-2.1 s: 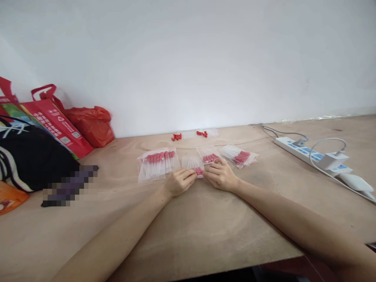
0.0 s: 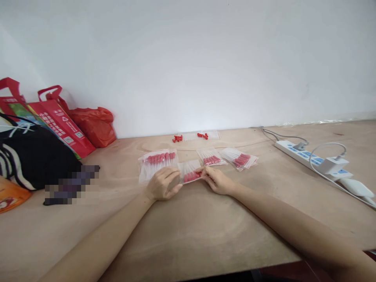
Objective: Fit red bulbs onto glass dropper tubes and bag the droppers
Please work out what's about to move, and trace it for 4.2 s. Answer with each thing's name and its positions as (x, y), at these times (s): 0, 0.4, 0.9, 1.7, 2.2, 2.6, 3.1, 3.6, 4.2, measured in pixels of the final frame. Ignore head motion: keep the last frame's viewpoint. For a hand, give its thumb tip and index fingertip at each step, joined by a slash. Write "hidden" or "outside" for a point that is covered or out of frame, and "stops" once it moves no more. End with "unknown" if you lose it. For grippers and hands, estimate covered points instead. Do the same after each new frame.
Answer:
clear bag of red-bulb droppers: (192, 172) (215, 159) (218, 159) stops
clear bag of red-bulb droppers: hidden (152, 164) (152, 162) (191, 174) (192, 170) stops
left hand: (180, 182)/(182, 176) (156, 161)/(147, 158) (155, 161)/(147, 160) (192, 178)/(189, 170) (190, 180)/(192, 181) (184, 178)/(186, 180) (185, 176)/(186, 177) (192, 179)/(196, 178) (191, 177)/(194, 177)
right hand: (204, 177)/(203, 181) (224, 162)/(225, 163) (229, 155)/(231, 159) (207, 172)/(199, 170) (205, 178)/(203, 180) (206, 171)/(204, 173) (208, 171)/(206, 174) (200, 176)/(197, 176) (201, 174)/(197, 175)

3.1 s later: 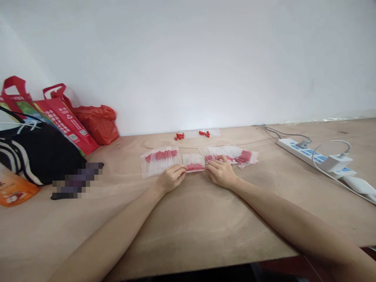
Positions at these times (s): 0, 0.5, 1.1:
left hand: (186, 172)/(188, 174) (194, 175)/(198, 174) (192, 173)/(196, 173)
right hand: (209, 168)/(208, 171) (202, 172)/(199, 172) (203, 170)/(199, 171)

